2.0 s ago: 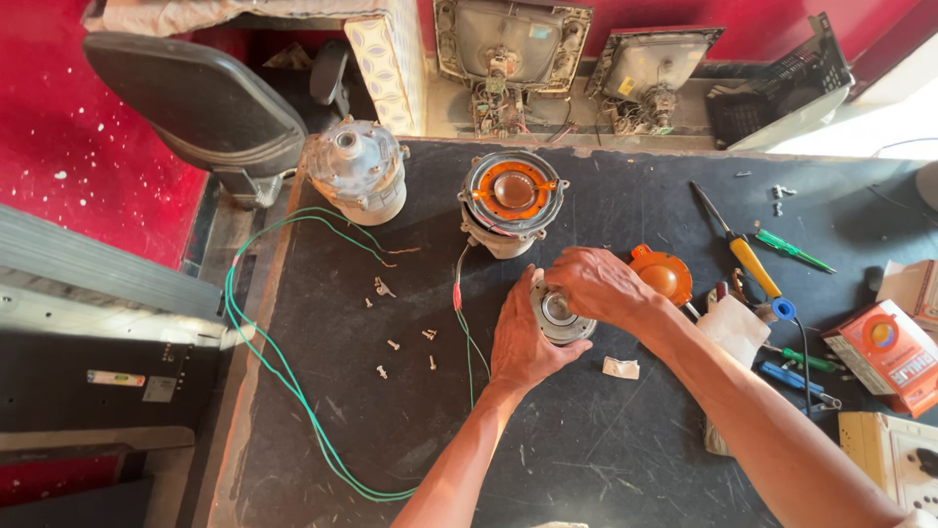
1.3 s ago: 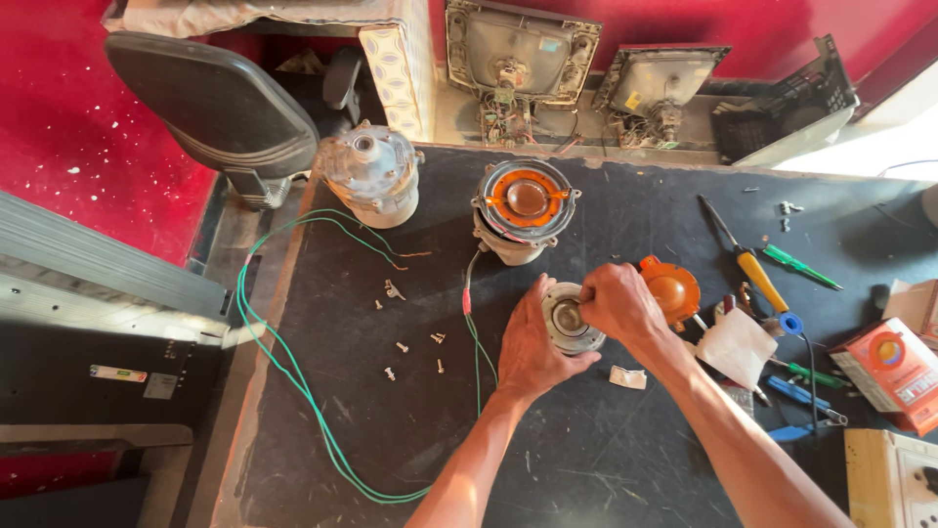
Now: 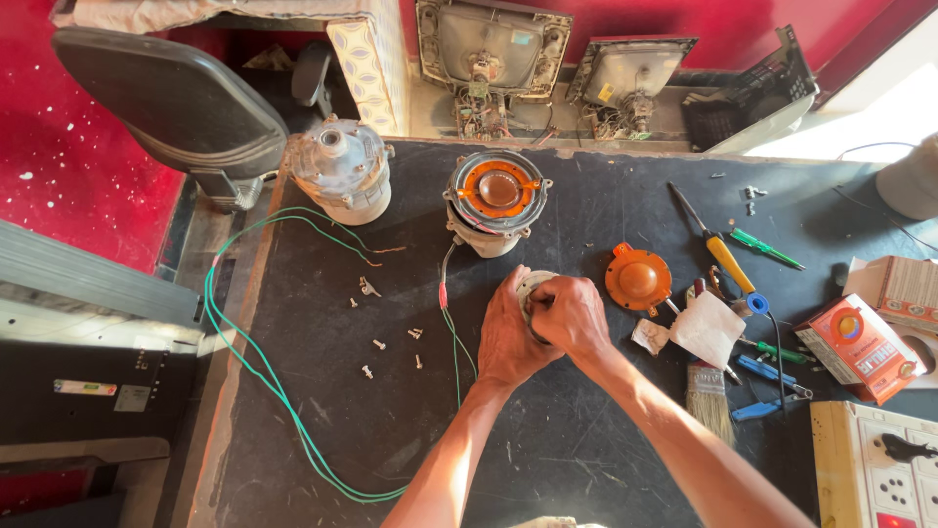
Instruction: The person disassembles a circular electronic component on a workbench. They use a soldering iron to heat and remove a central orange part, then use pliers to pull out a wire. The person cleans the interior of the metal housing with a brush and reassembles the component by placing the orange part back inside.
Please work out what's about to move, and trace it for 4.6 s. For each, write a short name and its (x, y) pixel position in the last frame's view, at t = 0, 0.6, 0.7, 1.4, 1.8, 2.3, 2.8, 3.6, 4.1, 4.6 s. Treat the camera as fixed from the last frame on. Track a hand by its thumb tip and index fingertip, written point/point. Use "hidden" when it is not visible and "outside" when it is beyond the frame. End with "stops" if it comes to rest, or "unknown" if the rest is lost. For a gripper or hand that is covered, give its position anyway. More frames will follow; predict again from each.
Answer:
round silver metal magnet assembly: (536, 301) (551, 322) (551, 320) (549, 309) (546, 311) (550, 310) (552, 318) (617, 366) (631, 380) (633, 367)
small beige sandpaper piece: hidden hidden hidden hidden hidden (575, 307) (604, 330) hidden hidden hidden
left hand: (572, 341)/(519, 268) (577, 348)/(525, 269) (577, 349)/(523, 269) (575, 348)/(525, 271) (571, 346)/(525, 273) (574, 349)/(527, 273) (573, 355)/(529, 274) (667, 377)/(599, 265) (614, 354)/(601, 290) (609, 352)/(594, 294)
right hand: (539, 306)/(536, 300) (557, 325)/(543, 316) (549, 319)/(548, 312) (575, 303)/(570, 295) (574, 307)/(565, 304) (591, 305)/(583, 299) (625, 330)/(618, 320) (621, 383)/(621, 369) (613, 379)/(613, 366) (612, 367)/(608, 357)

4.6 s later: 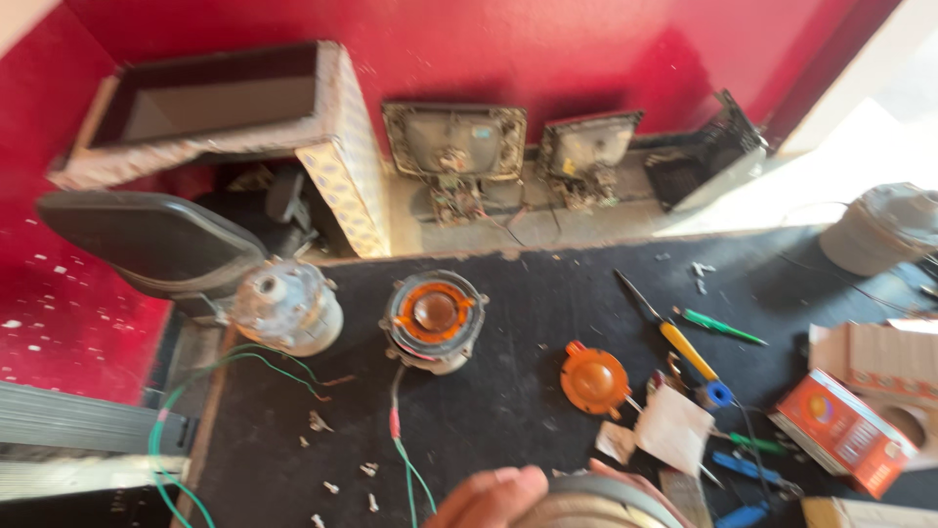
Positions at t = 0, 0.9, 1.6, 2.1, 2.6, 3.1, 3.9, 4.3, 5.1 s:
round silver metal magnet assembly: (594, 506) (553, 458) (519, 424) (508, 423) stops
yellow-handled soldering iron: (673, 334) (673, 334) (673, 334) (673, 334) (676, 349) (680, 343) (785, 415) (770, 456) (665, 413)
white paper sheet: (673, 430) (673, 430) (673, 430) (673, 430) (673, 430) (697, 455) (663, 464) (658, 473) (658, 473)
left hand: outside/(506, 472) (575, 497)/(521, 417) (541, 461)/(498, 391) (534, 461)/(488, 388) (539, 470)/(511, 402) (699, 506)/(707, 446) outside/(693, 478) (617, 485)/(613, 451) (491, 340)/(475, 306)
right hand: (591, 481)/(590, 464) (578, 445)/(568, 429) (532, 414)/(549, 399) (672, 384)/(642, 380) (713, 348)/(676, 333) (700, 350)/(675, 333) (784, 416)/(771, 402) (764, 449)/(756, 439) (686, 418)/(666, 398)

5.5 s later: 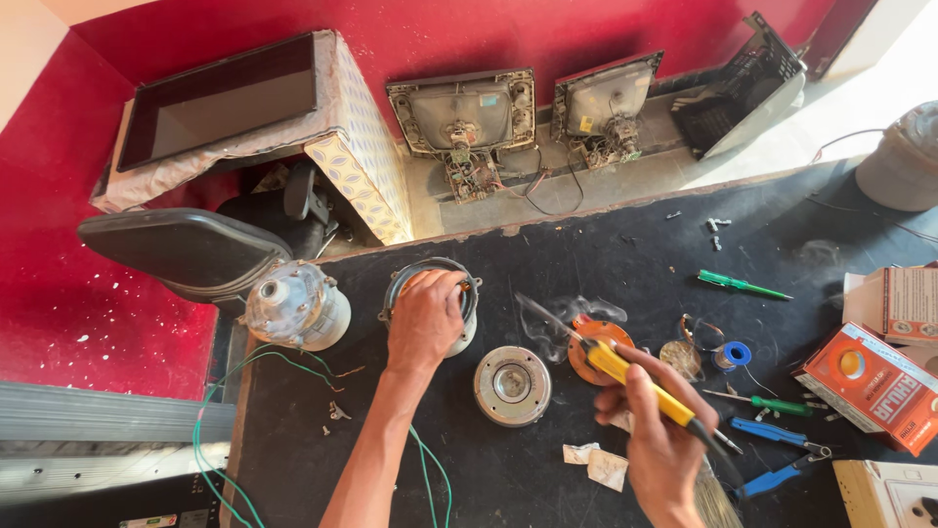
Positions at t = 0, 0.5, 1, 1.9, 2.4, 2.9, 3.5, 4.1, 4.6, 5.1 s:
yellow-handled soldering iron: (605, 359) (528, 260) (514, 257) (520, 258) (520, 259) (594, 281) (593, 299) (588, 302) (585, 301) (584, 292)
left hand: (457, 287)/(463, 273) (472, 277)/(468, 277) (464, 278)/(461, 279) (468, 280)/(460, 286) (457, 280)/(458, 278) (460, 273)/(462, 271) (464, 270)/(462, 273) (467, 270)/(463, 273) (467, 271)/(464, 274) (463, 279)/(467, 270)
right hand: (633, 368)/(620, 345) (485, 307)/(506, 276) (471, 305)/(489, 270) (473, 307)/(494, 272) (470, 307)/(493, 272) (623, 291)/(597, 278) (638, 290)/(594, 298) (631, 293)/(590, 301) (627, 291)/(587, 298) (627, 292)/(591, 288)

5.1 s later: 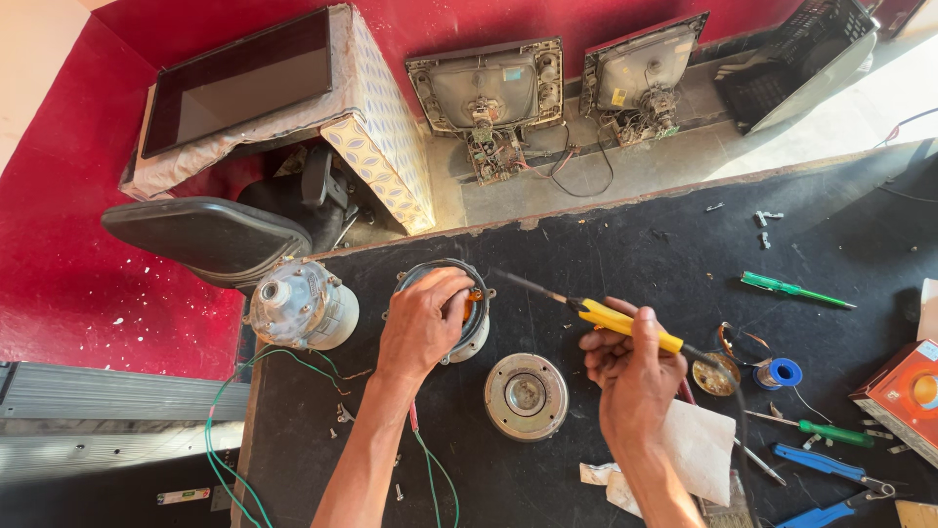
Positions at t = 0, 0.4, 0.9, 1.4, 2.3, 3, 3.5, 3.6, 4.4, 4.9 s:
yellow-handled soldering iron: (596, 312) (557, 302) (560, 301) (535, 275) (747, 278) (746, 287) (750, 317) stops
right hand: (647, 311)/(607, 304) (582, 318)/(564, 295) (580, 320)/(567, 297) (481, 328)/(512, 291) (798, 283)/(759, 282) (785, 280)/(733, 284) (825, 369)/(806, 360) (774, 422)/(794, 397) (789, 486)/(816, 451) (773, 494)/(824, 466)

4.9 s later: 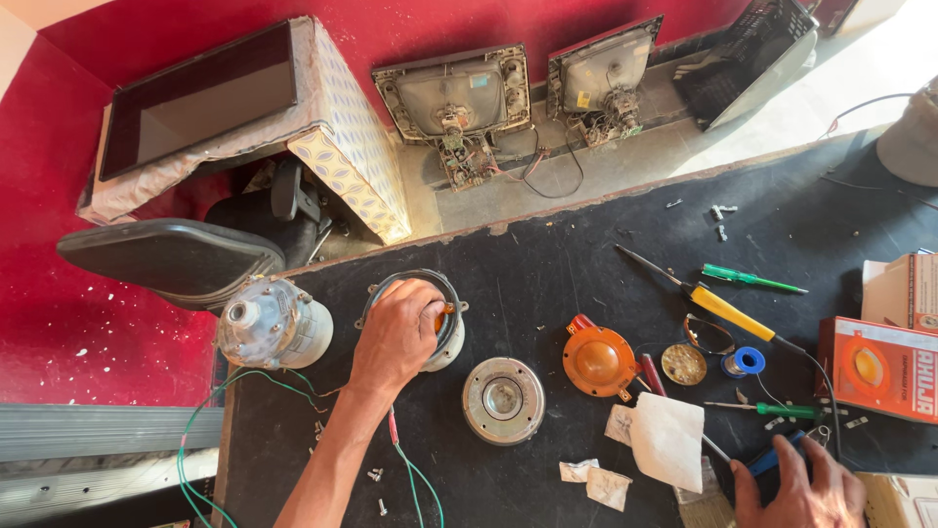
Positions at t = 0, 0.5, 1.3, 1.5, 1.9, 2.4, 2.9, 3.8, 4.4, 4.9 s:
blue-handled pliers: (777, 452) (786, 451) (797, 458) (750, 484) (466, 409) (441, 396) (443, 394) (441, 394) (454, 392) (445, 356)
short green-handled screwdriver: (775, 409) (763, 400) stops
left hand: (437, 302)/(439, 302) (446, 309)/(445, 305) (460, 316)/(446, 313) (444, 313)/(442, 304) (436, 313)/(437, 311) (430, 311)/(433, 312) (428, 312)/(431, 313) (428, 317)/(433, 314) (427, 308)/(430, 305) (338, 317)/(285, 300)
right hand: (744, 474)/(788, 443) (744, 470)/(786, 421) (772, 466)/(824, 429) (813, 476)/(781, 428) (491, 355)/(467, 363) (468, 338)/(448, 357) (466, 336)/(446, 355) (461, 329)/(443, 354) (463, 323)/(447, 350) (462, 338)/(453, 356)

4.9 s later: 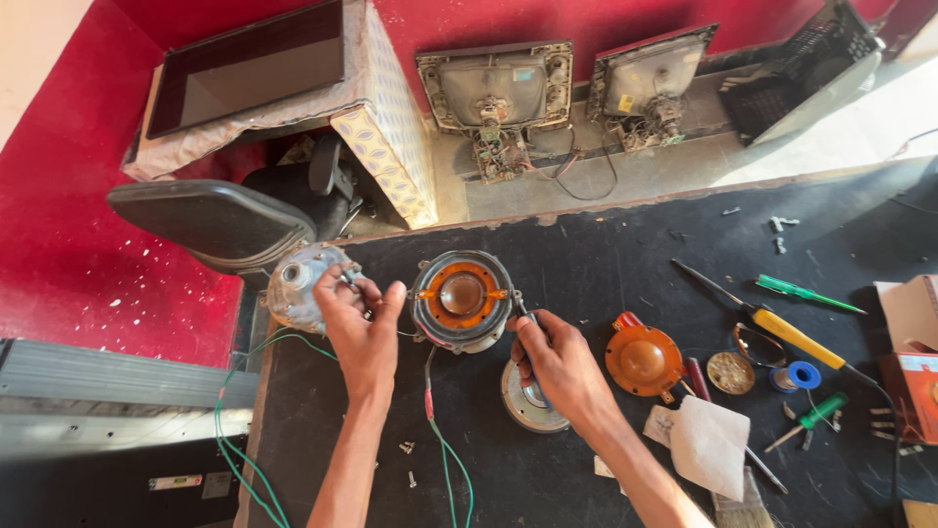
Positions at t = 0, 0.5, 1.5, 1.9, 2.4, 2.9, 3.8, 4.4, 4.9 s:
blue-handled pliers: (525, 330) (489, 339) (525, 329) (586, 299) (590, 310) stops
left hand: (400, 284)/(350, 262) (412, 305)/(411, 309) (415, 288)/(417, 287) (421, 299)/(420, 286) (423, 294)/(422, 286) (421, 282)/(418, 295) (419, 274)/(418, 307) (428, 293)/(427, 288) (424, 281)/(416, 295)
right hand: (521, 318)/(508, 336) (481, 353)/(490, 322) (506, 322)/(519, 294) (549, 308)/(558, 287) (490, 290)/(514, 279) (497, 294)/(514, 277) (502, 284)/(511, 271) stops

